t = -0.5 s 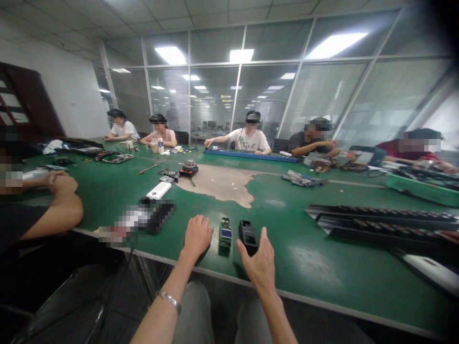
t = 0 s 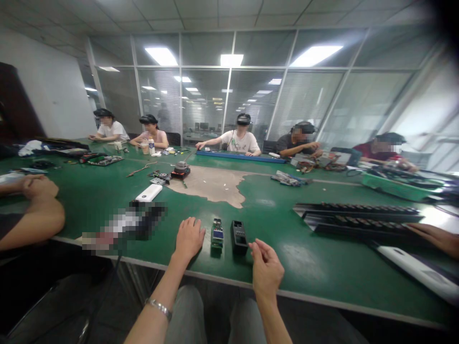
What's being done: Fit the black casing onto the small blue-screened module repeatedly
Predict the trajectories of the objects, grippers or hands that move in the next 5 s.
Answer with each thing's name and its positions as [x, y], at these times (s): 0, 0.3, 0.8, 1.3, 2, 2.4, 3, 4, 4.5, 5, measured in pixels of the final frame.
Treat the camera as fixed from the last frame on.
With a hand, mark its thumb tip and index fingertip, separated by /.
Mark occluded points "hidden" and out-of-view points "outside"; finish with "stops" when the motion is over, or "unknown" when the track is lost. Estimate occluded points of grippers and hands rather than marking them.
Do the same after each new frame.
black plastic casing: [239, 236] [239, 236] [239, 236] [231, 227] [215, 232] [217, 232] [219, 226] [238, 236] [238, 236] [222, 226]
right hand: [258, 244]/[259, 241] [257, 243]/[266, 233] [232, 243]/[252, 230] [227, 232]/[243, 220] [212, 236]/[227, 223] [209, 236]/[232, 221] [212, 231]/[230, 220] [231, 240]/[250, 229] [233, 241]/[247, 231] [218, 230]/[229, 222]

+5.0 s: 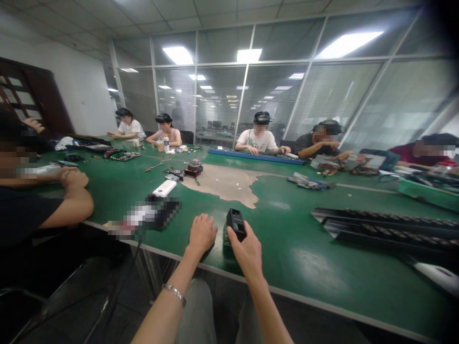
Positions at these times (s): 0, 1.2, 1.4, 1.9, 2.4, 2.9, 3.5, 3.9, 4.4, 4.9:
black plastic casing: [236, 225] [229, 229] [231, 231] [232, 225] [255, 235] [255, 237] [253, 237] [236, 227] [231, 225] [230, 232]
left hand: [216, 227]/[214, 221] [216, 226]/[215, 221] [216, 226]/[215, 220] [217, 226]/[215, 221] [217, 227]/[214, 221] [218, 227]/[215, 221] [216, 234]/[222, 225] [223, 249]/[224, 230] [221, 246]/[224, 225] [215, 236]/[220, 221]
right hand: [232, 228]/[243, 220] [225, 232]/[242, 220] [224, 235]/[245, 224] [227, 229]/[245, 219] [251, 238]/[266, 228] [247, 242]/[269, 230] [249, 242]/[263, 232] [233, 230]/[246, 221] [228, 230]/[242, 220] [223, 238]/[243, 223]

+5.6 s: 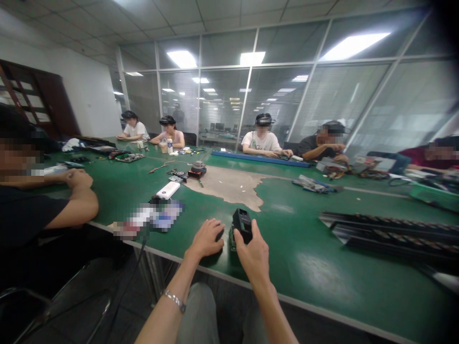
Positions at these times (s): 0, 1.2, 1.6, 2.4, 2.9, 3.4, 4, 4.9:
black plastic casing: [242, 226] [265, 246] [263, 239] [236, 229] [236, 236] [238, 230] [258, 241] [258, 238]
left hand: [222, 241]/[226, 226] [223, 239]/[227, 229] [223, 239]/[227, 229] [223, 239]/[226, 230] [223, 239]/[226, 229] [224, 238]/[226, 229] [224, 241]/[228, 230] [232, 255]/[232, 232]
right hand: [239, 231]/[255, 220] [259, 251]/[281, 241] [259, 244]/[274, 234] [233, 235]/[244, 224] [229, 240]/[249, 226] [233, 235]/[249, 224] [254, 245]/[269, 235] [253, 242]/[269, 233]

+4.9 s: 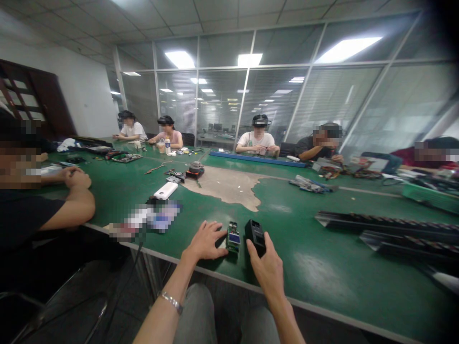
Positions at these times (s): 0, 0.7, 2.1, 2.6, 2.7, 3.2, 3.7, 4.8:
black plastic casing: [255, 238] [233, 227] [233, 237] [241, 226] [248, 227] [257, 245] [257, 244] [235, 230]
left hand: [229, 254]/[229, 232] [227, 253]/[227, 236] [219, 238]/[223, 225] [221, 237]/[223, 229] [220, 237]/[223, 229] [222, 237]/[224, 229] [228, 250]/[228, 233] [222, 244]/[226, 233]
right hand: [250, 241]/[265, 232] [229, 232]/[245, 222] [228, 241]/[247, 228] [236, 231]/[254, 221] [242, 232]/[260, 222] [248, 249]/[268, 236] [252, 250]/[270, 238] [230, 235]/[246, 223]

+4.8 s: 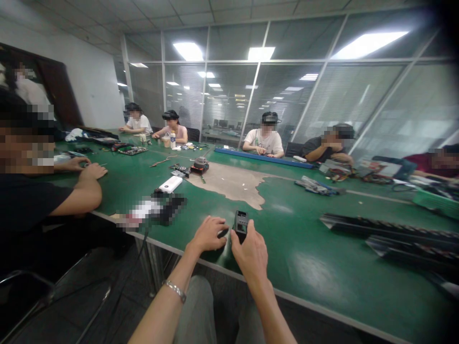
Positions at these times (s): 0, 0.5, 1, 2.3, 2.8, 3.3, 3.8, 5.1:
black plastic casing: [240, 226] [238, 233] [240, 233] [264, 241] [267, 242] [267, 240] [266, 239] [245, 223]
left hand: [226, 239]/[230, 228] [225, 238]/[230, 228] [226, 237]/[230, 228] [238, 253]/[235, 230] [240, 252]/[237, 231] [239, 252]/[240, 228] [241, 248]/[241, 228] [227, 233]/[233, 225]
right hand: [235, 231]/[251, 220] [231, 239]/[249, 225] [235, 238]/[250, 225] [259, 247]/[276, 235] [260, 248]/[282, 236] [261, 247]/[280, 236] [261, 247]/[278, 234] [240, 225]/[255, 218]

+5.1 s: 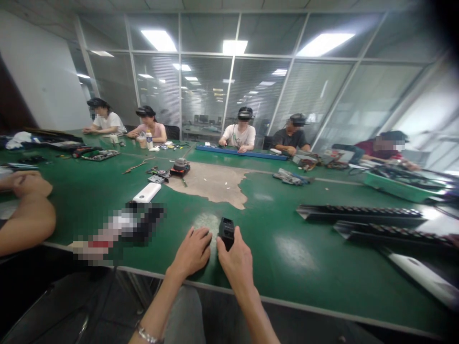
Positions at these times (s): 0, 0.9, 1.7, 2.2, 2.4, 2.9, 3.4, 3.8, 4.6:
black plastic casing: [227, 234] [225, 241] [257, 247] [255, 247] [255, 247] [240, 232] [226, 237] [227, 241] [232, 234]
left hand: [209, 247]/[215, 236] [209, 244]/[211, 232] [211, 245]/[212, 234] [211, 242]/[212, 234] [212, 236]/[211, 234] stops
right hand: [222, 238]/[237, 227] [219, 249]/[235, 233] [251, 254]/[266, 240] [249, 255]/[266, 238] [249, 255]/[264, 238] [237, 241]/[251, 226] [222, 245]/[235, 229] [220, 250]/[237, 231] [228, 241]/[242, 226]

